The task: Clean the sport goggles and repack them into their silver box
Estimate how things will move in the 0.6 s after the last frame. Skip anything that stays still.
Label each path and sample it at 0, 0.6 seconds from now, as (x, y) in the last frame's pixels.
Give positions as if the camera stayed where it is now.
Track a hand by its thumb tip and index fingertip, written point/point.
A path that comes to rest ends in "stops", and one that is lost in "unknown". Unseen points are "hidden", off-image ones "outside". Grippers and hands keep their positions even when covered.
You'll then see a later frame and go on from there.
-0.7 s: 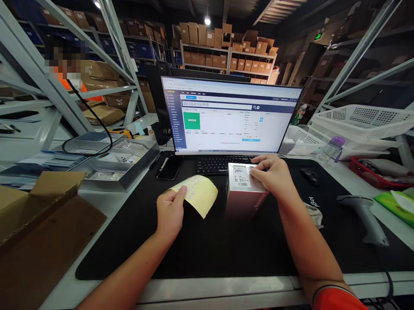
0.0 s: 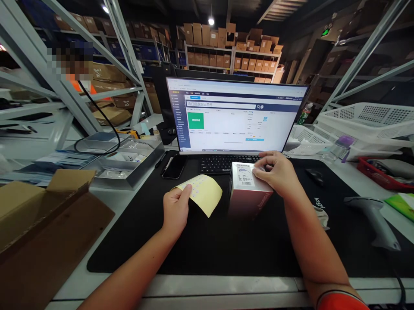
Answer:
yellow sticker sheet: (203, 193) (173, 159)
left hand: (190, 185)/(188, 199) (168, 150)/(169, 155)
right hand: (255, 170)/(257, 165) (268, 156)/(269, 145)

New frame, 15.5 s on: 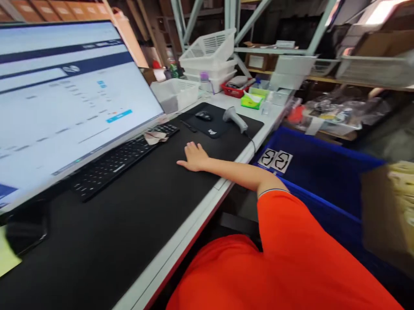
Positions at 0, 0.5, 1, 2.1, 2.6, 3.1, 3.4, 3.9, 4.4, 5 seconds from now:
taped cardboard parcel with white label: hidden hidden (120, 203) (140, 183) (108, 190) (104, 193) (98, 199) outside outside outside
grey barcode scanner: (235, 119) (235, 119) (235, 119) (235, 119) (218, 124) (166, 139) (165, 136) (199, 124) (219, 117) (219, 117)

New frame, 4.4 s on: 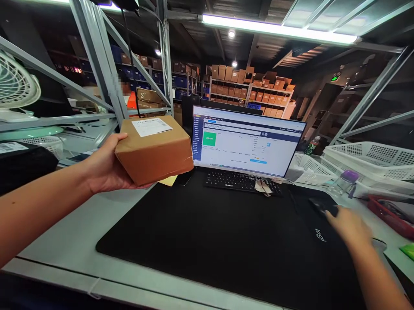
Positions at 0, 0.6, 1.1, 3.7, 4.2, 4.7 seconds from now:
taped cardboard parcel with white label: (155, 151) (151, 150) (143, 159) hidden (209, 231) (197, 226)
black utility knife: (293, 201) (293, 201) (293, 201) (292, 198) (273, 194) (241, 187)
left hand: (137, 137)/(151, 141) (139, 141)/(148, 139) (133, 152)/(140, 148) unknown
right hand: (322, 210)/(327, 209) (278, 200)/(278, 193) (260, 186)/(261, 183) (292, 196)/(296, 198) unknown

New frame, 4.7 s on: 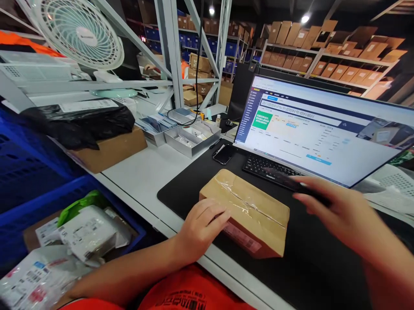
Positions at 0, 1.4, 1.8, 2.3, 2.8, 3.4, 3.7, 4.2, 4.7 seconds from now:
taped cardboard parcel with white label: (245, 214) (249, 212) (248, 214) (250, 211) (241, 213) (236, 216) (232, 216) (237, 224) (230, 192)
black utility knife: (294, 185) (331, 242) (264, 187) (280, 188) (283, 188) (296, 200) (311, 234) (320, 214) (341, 212)
left hand: (222, 221)/(231, 215) (237, 221)/(231, 197) (237, 217)/(229, 197) (242, 215)/(226, 196) (220, 236)/(222, 218) (247, 207)/(261, 186) (251, 199)/(256, 185) (261, 197)/(256, 192) (223, 174)/(207, 148)
right hand: (302, 198)/(295, 182) (355, 247)/(334, 230) (260, 206)/(264, 178) (266, 200)/(269, 186) (269, 197)/(271, 186) (306, 210)/(293, 202) (324, 243)/(306, 234) (329, 222)/(312, 211) (345, 231)/(334, 205)

